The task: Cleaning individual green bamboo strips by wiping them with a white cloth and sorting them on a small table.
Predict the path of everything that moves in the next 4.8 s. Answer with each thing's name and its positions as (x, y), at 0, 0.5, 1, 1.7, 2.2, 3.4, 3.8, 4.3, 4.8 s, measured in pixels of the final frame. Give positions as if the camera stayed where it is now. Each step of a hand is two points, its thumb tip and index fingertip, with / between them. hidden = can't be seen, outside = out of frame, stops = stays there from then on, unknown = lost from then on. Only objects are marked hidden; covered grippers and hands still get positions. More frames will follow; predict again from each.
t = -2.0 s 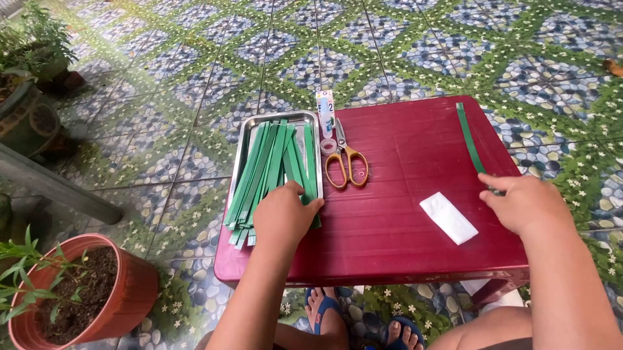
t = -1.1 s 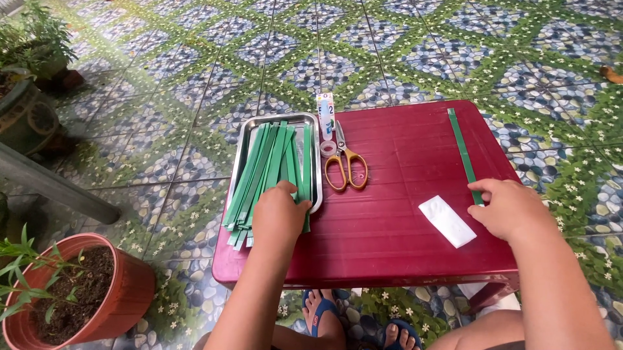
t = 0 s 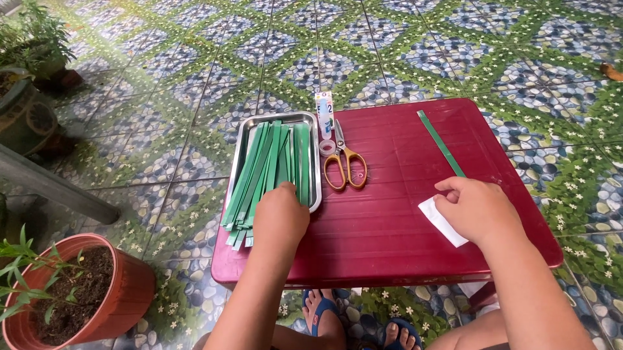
green bamboo strip: (291, 167) (290, 164) (376, 156) (372, 162) (397, 157) (380, 186) (377, 190) (391, 186) (399, 185)
folded white cloth: (442, 222) (438, 214) (433, 210) (380, 219) (383, 215) (439, 172) (450, 168) (458, 160) (440, 165)
left hand: (289, 213)/(291, 208) (281, 175)/(280, 175) (336, 185)/(345, 198) (389, 217)/(374, 208) (364, 204)/(371, 210) (326, 205)/(330, 222) (320, 209)/(326, 227) (332, 208)/(338, 225) (339, 209)/(343, 226)
right hand: (441, 196)/(437, 189) (426, 218)/(441, 187) (423, 203)/(425, 197) (376, 200)/(373, 196) (387, 206)/(388, 202) (444, 166)/(438, 174) (462, 162)/(454, 157) (503, 155)/(453, 154) (458, 157)/(450, 165)

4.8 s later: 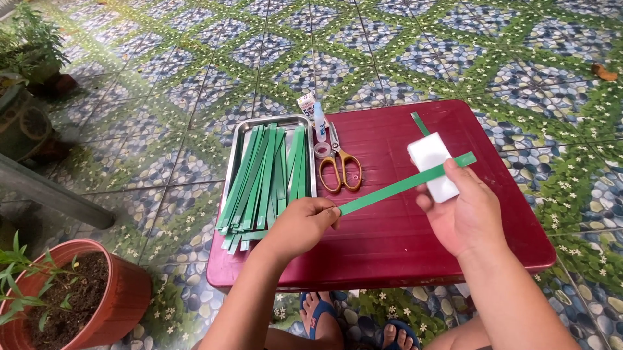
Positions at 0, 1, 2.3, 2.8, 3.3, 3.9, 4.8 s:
green bamboo strip: (394, 188) (400, 191) (405, 188) (401, 192) (404, 191) (406, 187) (411, 184)
folded white cloth: (434, 167) (445, 169) (385, 199) (420, 180) (406, 186) (431, 175) (388, 196)
left hand: (335, 212)/(339, 229) (342, 213)/(348, 231) (348, 213)/(354, 233) (346, 216)/(343, 235) (344, 216)/(344, 232) (352, 211)/(341, 229) (358, 213)/(359, 233)
right hand: (451, 159)/(444, 167) (446, 159)/(453, 172) (383, 192)/(390, 201) (425, 168)/(429, 185) (406, 176)/(412, 191) (444, 156)/(441, 175) (385, 188)/(391, 198)

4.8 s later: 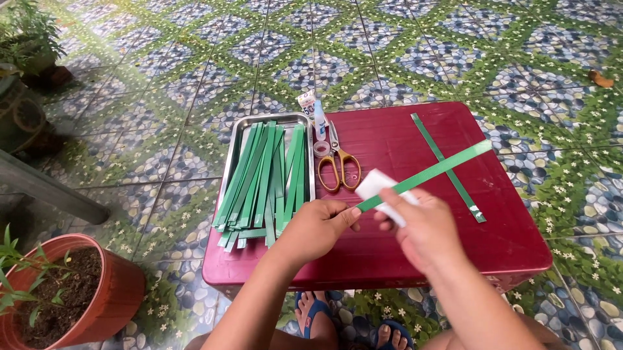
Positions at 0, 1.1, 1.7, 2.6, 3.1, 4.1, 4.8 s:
green bamboo strip: (409, 184) (403, 186) (398, 190) (399, 187) (408, 188) (366, 253) (360, 200)
folded white cloth: (386, 195) (385, 197) (433, 173) (420, 179) (385, 196) (366, 255) (427, 178)
left hand: (355, 213)/(356, 232) (352, 214)/(353, 234) (345, 214)/(346, 234) (346, 212)/(345, 233) (353, 215)/(353, 235) (353, 204)/(349, 195) (297, 169)/(297, 177)
right hand: (383, 188)/(388, 198) (386, 187)/(391, 200) (439, 162)/(441, 175) (423, 168)/(425, 181) (383, 188)/(390, 201) (366, 256)/(368, 257) (441, 171)/(435, 171)

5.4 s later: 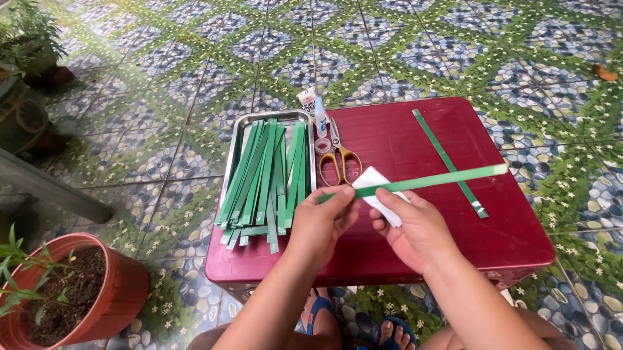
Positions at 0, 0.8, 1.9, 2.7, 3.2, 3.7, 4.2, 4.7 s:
green bamboo strip: (411, 184) (405, 177) (424, 174) (399, 173) (454, 183) (404, 172) (440, 183) (395, 148)
folded white cloth: (379, 193) (445, 166) (425, 172) (451, 162) (381, 194) (441, 165) (390, 187) (393, 194)
left hand: (351, 189)/(348, 189) (326, 195)/(324, 207) (338, 199)/(341, 203) (314, 185)/(317, 193) (362, 204)/(363, 211) (319, 183)/(323, 189) (348, 199)/(347, 207) (326, 188)/(330, 199)
right hand: (376, 189)/(378, 192) (453, 158)/(453, 159) (425, 165)/(431, 175) (457, 153)/(462, 169) (378, 188)/(384, 202) (447, 161)/(450, 173) (391, 182)/(394, 195) (386, 190)/(390, 195)

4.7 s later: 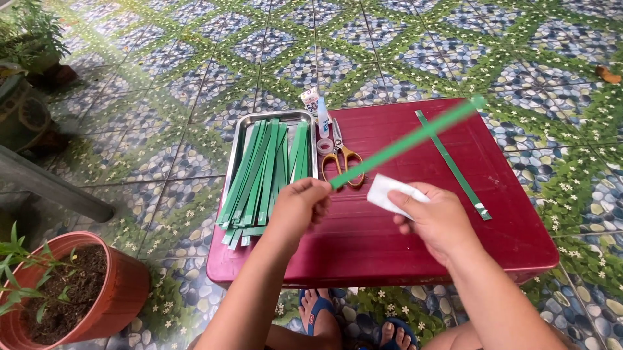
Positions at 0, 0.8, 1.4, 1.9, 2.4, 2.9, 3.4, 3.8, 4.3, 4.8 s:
green bamboo strip: (397, 149) (379, 163) (418, 170) (393, 172) (387, 172) (389, 171) (391, 176) (421, 199) (433, 202) (431, 199)
folded white cloth: (395, 195) (381, 235) stops
left hand: (328, 189)/(332, 200) (367, 224)/(361, 225) (351, 229)/(349, 229) (309, 188)/(309, 181) (305, 182)/(303, 174) (312, 185)/(303, 171) (326, 188)/(322, 182) (356, 202)/(353, 194) (366, 207)/(362, 201) (364, 202)/(359, 195)
right hand: (388, 192)/(392, 196) (377, 206)/(372, 210) (386, 195)/(386, 200) (446, 161)/(434, 164) (449, 165)/(436, 162) (449, 167)/(440, 159) (392, 191)/(391, 176) (380, 200)/(378, 199) (385, 197)/(384, 199) (386, 190)/(386, 194)

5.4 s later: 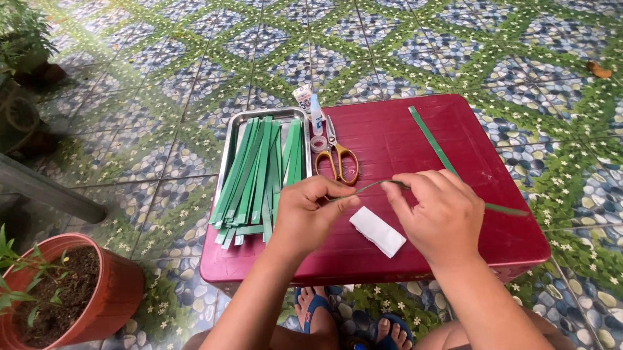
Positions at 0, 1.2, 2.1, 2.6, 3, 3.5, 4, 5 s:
green bamboo strip: (426, 190) (420, 194) (420, 197) (396, 182) (381, 177) (362, 178) (354, 178) (444, 160)
left hand: (358, 200)/(351, 193) (349, 199)/(348, 190) (344, 194)/(349, 188) (319, 184)/(318, 175) (305, 182)/(302, 176) (286, 181)/(284, 175) (274, 179)/(276, 175) (277, 196)/(262, 187)
right hand: (392, 179)/(396, 182) (373, 197)/(374, 193) (374, 193)/(380, 192) (400, 185)/(401, 179) (429, 179)/(433, 172) (437, 183)/(434, 168) (428, 184)/(428, 167) (466, 184)/(458, 164)

